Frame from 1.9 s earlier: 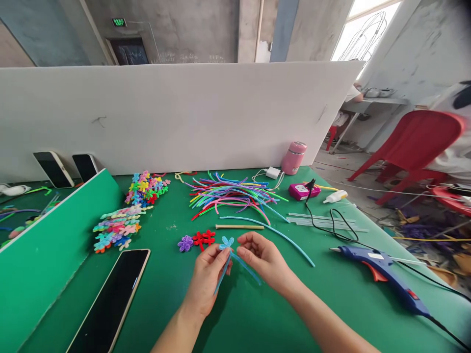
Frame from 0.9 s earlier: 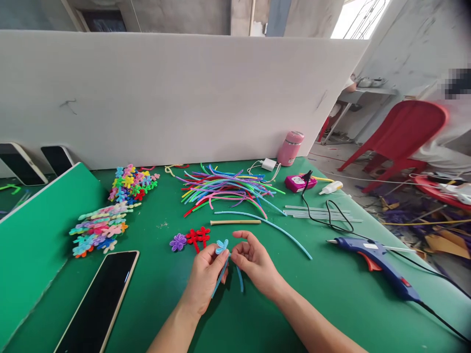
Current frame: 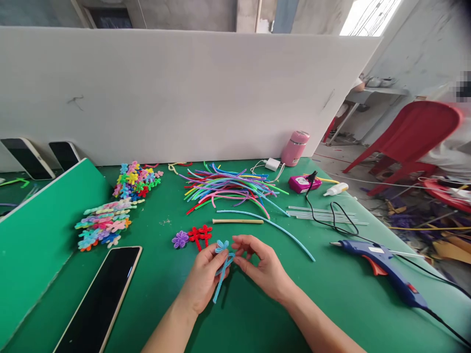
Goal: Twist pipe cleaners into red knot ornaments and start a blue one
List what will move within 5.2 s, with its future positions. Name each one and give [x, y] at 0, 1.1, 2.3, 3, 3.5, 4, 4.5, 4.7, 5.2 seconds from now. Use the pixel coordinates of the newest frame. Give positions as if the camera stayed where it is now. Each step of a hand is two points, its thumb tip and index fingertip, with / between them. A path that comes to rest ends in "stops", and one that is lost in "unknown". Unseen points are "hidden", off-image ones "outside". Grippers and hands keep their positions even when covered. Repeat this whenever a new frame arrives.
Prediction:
light blue pipe cleaner ornament: [224, 255] [226, 254] [228, 252] [233, 247] [228, 251] [229, 256] [228, 256] stops
right hand: [236, 259]/[232, 241] [239, 258]/[232, 245] [240, 256]/[234, 242] [241, 249]/[242, 235] [238, 259]/[237, 239] [237, 258]/[237, 239] [236, 256]/[238, 239] [236, 254]/[239, 238] [237, 261]/[231, 244]

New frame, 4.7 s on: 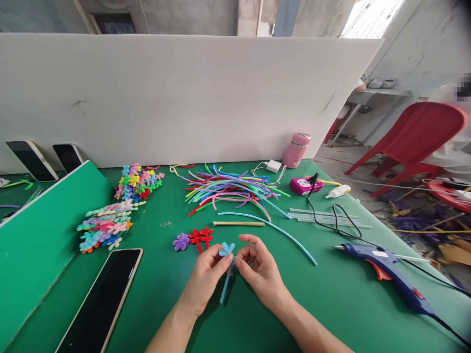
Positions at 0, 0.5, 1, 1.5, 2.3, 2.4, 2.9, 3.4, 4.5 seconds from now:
light blue pipe cleaner ornament: [228, 255] [228, 255] [228, 255] [226, 257] [229, 258] [228, 258] [230, 258] [226, 253] [248, 253]
left hand: [233, 255]/[232, 261] [234, 255]/[235, 259] [233, 256]/[233, 260] [233, 258]/[229, 263] [235, 259]/[235, 269] [233, 257]/[235, 261] [236, 261]/[234, 266] [231, 253]/[232, 259] [241, 261]/[243, 272]
right hand: [237, 257]/[240, 241] [238, 264]/[232, 247] [237, 263]/[231, 246] [236, 263]/[231, 263] [239, 265]/[241, 274] [239, 266]/[235, 262] [240, 265]/[241, 276] [237, 246]/[237, 260] [243, 254]/[246, 260]

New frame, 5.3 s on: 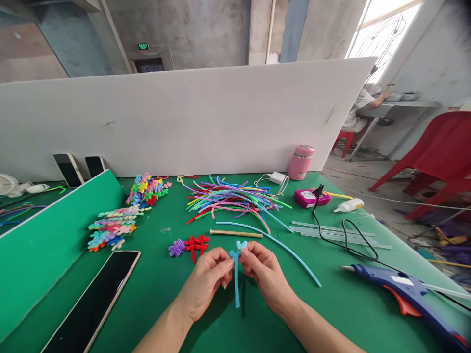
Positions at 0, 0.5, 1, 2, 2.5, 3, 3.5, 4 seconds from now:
light blue pipe cleaner ornament: [237, 257] [231, 262] [236, 265] [230, 259] [230, 268] [223, 254] [222, 260] [226, 265]
left hand: [234, 259]/[229, 271] [235, 266]/[239, 279] [242, 274]/[242, 293] [233, 264]/[233, 274] [237, 270]/[236, 283] [228, 261]/[230, 266] [224, 257]/[224, 264] [222, 256]/[224, 262]
right hand: [242, 248]/[243, 260] [235, 256]/[238, 269] [230, 263]/[241, 271] [237, 249]/[232, 259] [230, 260]/[232, 265] [227, 265]/[230, 266] [225, 271]/[229, 272] [227, 270]/[233, 280]

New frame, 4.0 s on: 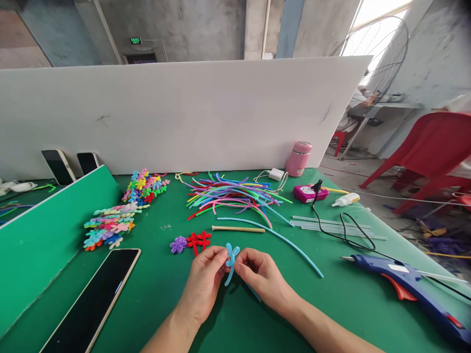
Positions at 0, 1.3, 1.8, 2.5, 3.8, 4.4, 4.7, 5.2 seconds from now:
light blue pipe cleaner ornament: [232, 259] [236, 253] [231, 249] [228, 254] [235, 264] [227, 258] [230, 257] [226, 254]
left hand: [228, 251]/[229, 256] [237, 258]/[239, 266] [230, 251]/[234, 262] [229, 252]/[231, 259] [235, 256]/[233, 271] [230, 252]/[226, 265] [228, 250]/[230, 261] [231, 252]/[229, 261]
right hand: [233, 264]/[239, 273] [238, 254]/[238, 263] [233, 259]/[236, 271] [230, 266]/[233, 278] [239, 252]/[244, 264] [235, 258]/[240, 273] [232, 266]/[240, 279] [232, 259]/[239, 271]

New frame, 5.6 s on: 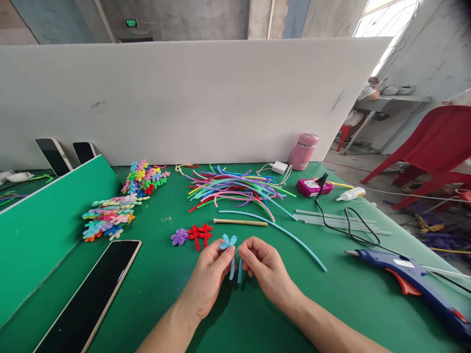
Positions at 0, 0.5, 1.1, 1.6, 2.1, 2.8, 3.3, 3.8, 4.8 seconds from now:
right hand: [239, 246]/[243, 260] [236, 256]/[233, 251] [240, 259]/[234, 255] [241, 257]/[236, 254] [242, 257]/[237, 254] [242, 258]/[236, 253] [241, 259]/[233, 253] [241, 259]/[237, 260] [246, 257]/[238, 250]

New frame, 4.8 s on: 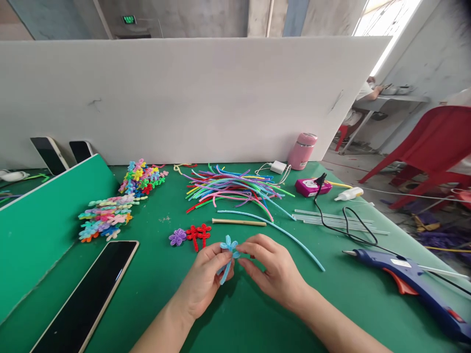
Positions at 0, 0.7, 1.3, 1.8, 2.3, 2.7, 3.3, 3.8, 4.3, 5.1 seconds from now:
light blue pipe cleaner ornament: [230, 251] [232, 252] [238, 253] [233, 250] [240, 246] [242, 246] [239, 245] [242, 243] [235, 244] [225, 241]
left hand: [235, 251]/[234, 258] [238, 255]/[236, 265] [240, 258]/[236, 274] [237, 255]/[237, 264] [240, 255]/[239, 268] [236, 255]/[240, 267] [237, 254]/[240, 271] [243, 249]/[243, 261] [240, 252]/[236, 267] [232, 248]/[237, 254]
right hand: [244, 259]/[236, 251] [243, 259]/[242, 270] [241, 262]/[247, 265] [241, 250]/[248, 267] [243, 245]/[244, 252] [239, 248]/[241, 253] [236, 245]/[239, 254] [245, 240]/[246, 250] [233, 244]/[237, 251] [233, 243]/[233, 250]

